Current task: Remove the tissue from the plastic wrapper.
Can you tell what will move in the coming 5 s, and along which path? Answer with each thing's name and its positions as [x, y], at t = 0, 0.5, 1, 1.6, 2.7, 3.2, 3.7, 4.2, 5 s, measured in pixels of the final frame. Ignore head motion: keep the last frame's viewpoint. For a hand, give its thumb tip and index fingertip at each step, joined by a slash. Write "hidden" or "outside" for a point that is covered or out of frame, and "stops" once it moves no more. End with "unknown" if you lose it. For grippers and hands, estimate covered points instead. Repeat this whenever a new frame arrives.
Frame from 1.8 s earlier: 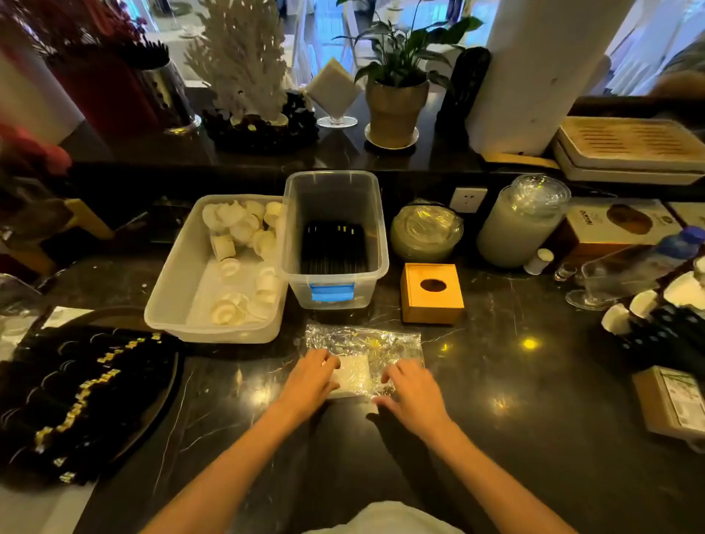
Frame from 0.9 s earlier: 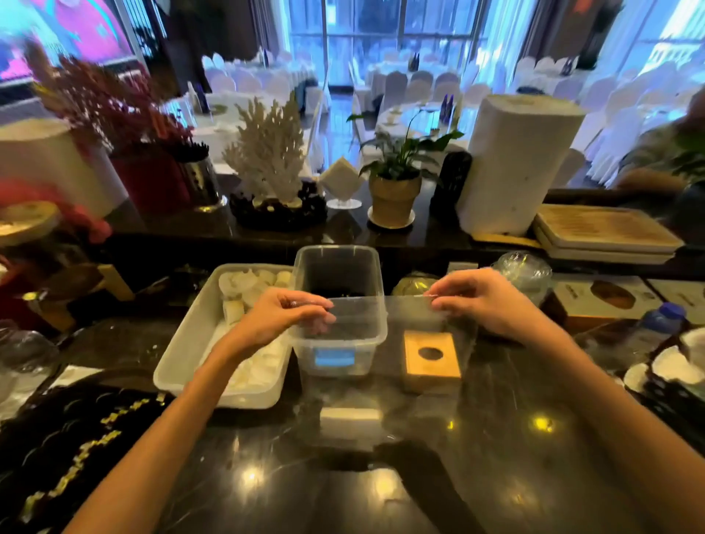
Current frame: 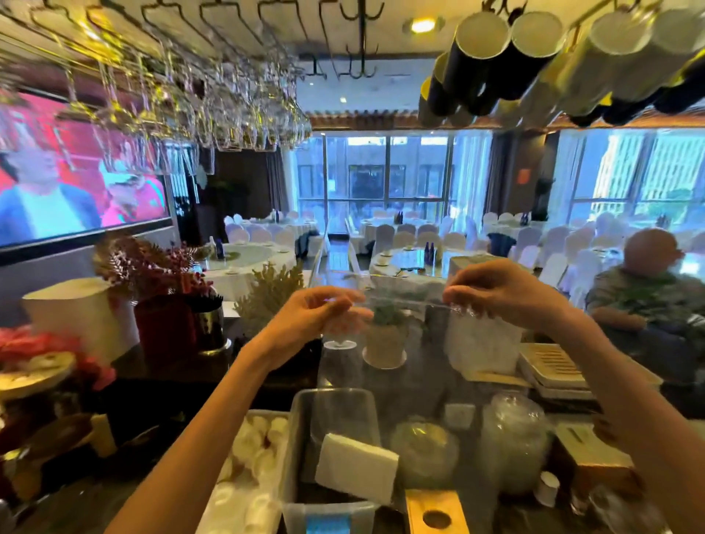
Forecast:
white tissue stack: [357, 468] [374, 426] [358, 441] [372, 428] [449, 455] [455, 474] outside outside outside
clear plastic wrapper: [402, 396] [424, 378] [408, 384] [424, 370] [430, 360] [436, 381] [412, 510] outside outside
left hand: [347, 299]/[363, 299] [391, 285]/[407, 292] [366, 307]/[380, 295] [351, 286]/[367, 275] [430, 259]/[434, 257] [444, 290]/[431, 254] [410, 405]/[393, 421] outside outside
right hand: [448, 293]/[442, 299] [423, 266]/[418, 258] [367, 293]/[371, 283] [504, 320]/[539, 260] [458, 317]/[495, 251] [448, 347]/[489, 274] [496, 458]/[478, 421] outside outside

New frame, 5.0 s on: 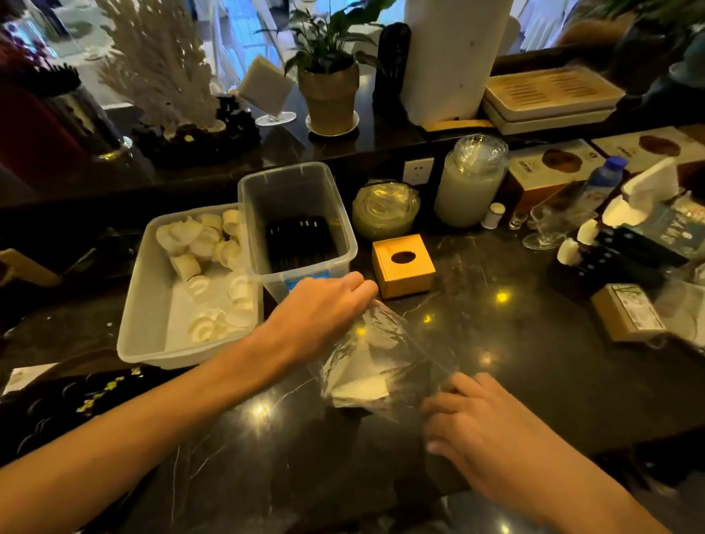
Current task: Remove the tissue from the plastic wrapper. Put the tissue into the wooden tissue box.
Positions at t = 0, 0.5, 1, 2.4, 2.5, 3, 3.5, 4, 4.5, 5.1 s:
white tissue stack: [358, 385] [350, 388] [344, 391] [488, 364] [489, 363] [505, 358] stops
clear plastic wrapper: [380, 361] [386, 419] [367, 359] [334, 400] [336, 401] [338, 385] [335, 395] stops
wooden tissue box: [403, 265] [403, 265] [403, 265] [403, 265] [403, 265] [403, 265] [404, 263] [421, 301] [447, 364] [448, 364]
left hand: [364, 317]/[368, 297] [394, 353]/[405, 331] [360, 331]/[375, 301] [366, 451]/[364, 408] [365, 447]/[350, 402] [353, 437]/[334, 394] [390, 260]/[383, 258] [404, 300]/[400, 293] [425, 374]/[415, 357] [424, 378]/[416, 361]

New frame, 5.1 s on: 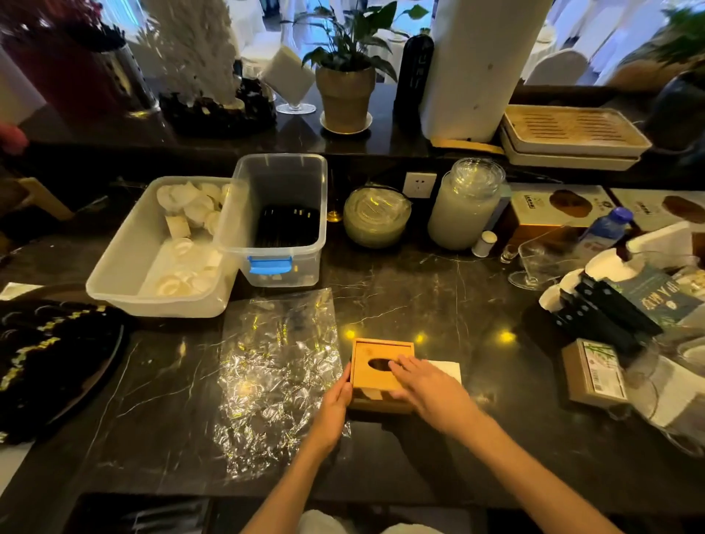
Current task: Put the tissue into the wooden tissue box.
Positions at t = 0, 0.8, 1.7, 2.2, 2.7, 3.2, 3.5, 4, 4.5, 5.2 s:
white tissue stack: [447, 374] [447, 374] [483, 382] [494, 405] [496, 422] [477, 401] [464, 385] [368, 385] [372, 386] [380, 388]
left hand: [352, 382]/[353, 365] [350, 387]/[343, 356] [470, 408]/[437, 365] [471, 413]/[470, 379] [482, 406]/[480, 398] [358, 361]/[345, 343] [354, 376]/[355, 359] [350, 381]/[354, 366] stops
right hand: [394, 392]/[390, 362] [461, 335]/[464, 326] [494, 393]/[485, 374] [509, 415]/[522, 377] [517, 417]/[498, 408] [478, 414]/[467, 404] [466, 393]/[465, 375] [370, 394]/[369, 373] [369, 382]/[375, 371] [403, 370]/[390, 357]

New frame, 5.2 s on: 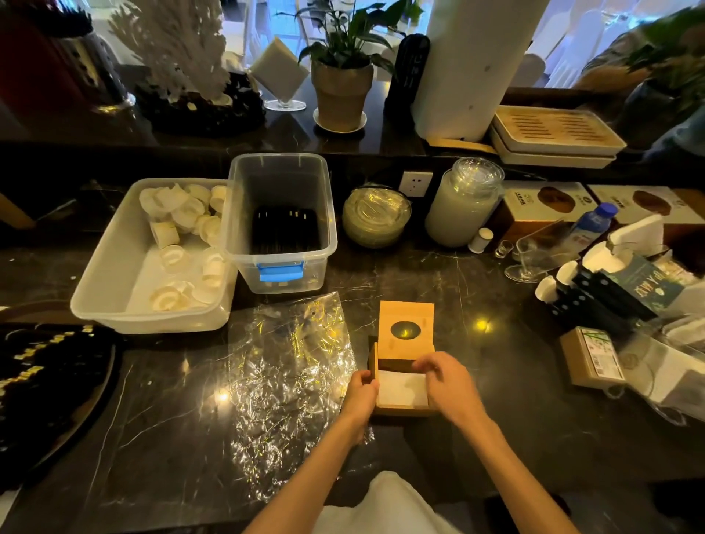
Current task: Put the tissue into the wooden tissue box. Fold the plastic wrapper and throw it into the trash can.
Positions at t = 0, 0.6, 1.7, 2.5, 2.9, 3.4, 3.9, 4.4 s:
white tissue stack: [401, 390] [401, 390] [405, 380] [392, 266] [393, 265] hidden hidden hidden
clear plastic wrapper: [293, 392] [293, 392] [293, 392] [293, 392] [293, 392] [291, 393] [331, 372] [341, 12]
wooden tissue box: [403, 380] [415, 380] [420, 373] [402, 248] [403, 251] [395, 263] stops
left hand: [373, 385]/[373, 373] [388, 330]/[376, 322] [387, 382]/[374, 361] [379, 276]/[370, 263] [374, 278]/[358, 268] [234, 395]/[228, 395] [247, 337]/[256, 323] outside
right hand: [427, 370]/[412, 358] [455, 321]/[434, 318] [432, 387]/[434, 367] [412, 269]/[410, 261] [421, 272]/[426, 269] [345, 372]/[346, 369] [383, 315]/[379, 313] outside

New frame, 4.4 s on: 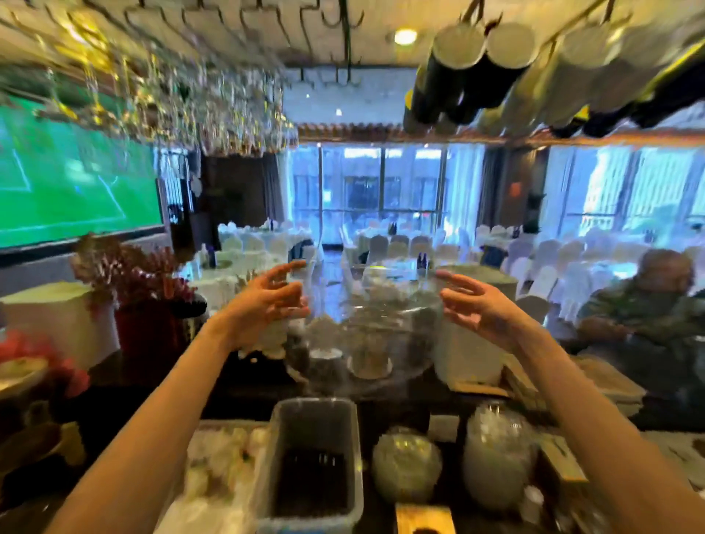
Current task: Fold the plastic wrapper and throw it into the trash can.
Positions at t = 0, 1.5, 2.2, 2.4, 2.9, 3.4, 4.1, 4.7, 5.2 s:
clear plastic wrapper: [363, 330] [367, 299] [384, 322] [379, 318] [370, 325] [378, 313] [409, 324] [380, 297] [384, 327]
left hand: [299, 289]/[309, 267] [285, 277]/[300, 266] [356, 289]/[364, 282] [342, 281]/[346, 274] [328, 276]/[333, 265] [333, 288]/[341, 281] [328, 294]/[345, 285] [313, 290]/[325, 289] [319, 337]/[332, 333]
right hand: [444, 297]/[434, 277] [440, 243]/[435, 219] [378, 224]/[371, 178] [445, 230]/[456, 199] [420, 290]/[410, 269] [434, 285]/[426, 267] [464, 273]/[450, 264] [454, 288]/[433, 290] [394, 316]/[419, 303]

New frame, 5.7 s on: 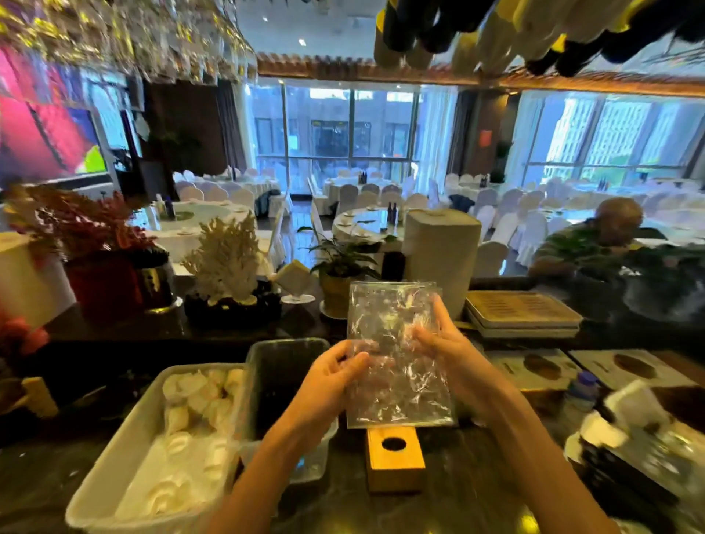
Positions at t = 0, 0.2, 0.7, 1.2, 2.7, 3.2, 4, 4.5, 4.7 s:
clear plastic wrapper: [397, 355] [419, 396] [478, 520] outside outside outside outside outside outside
left hand: [369, 355]/[376, 347] [392, 392]/[394, 379] [429, 515]/[443, 503] outside outside outside outside outside outside
right hand: [407, 332]/[427, 293] [440, 392]/[434, 371] outside/[518, 494] outside outside/[381, 521] outside/[463, 482] outside outside outside

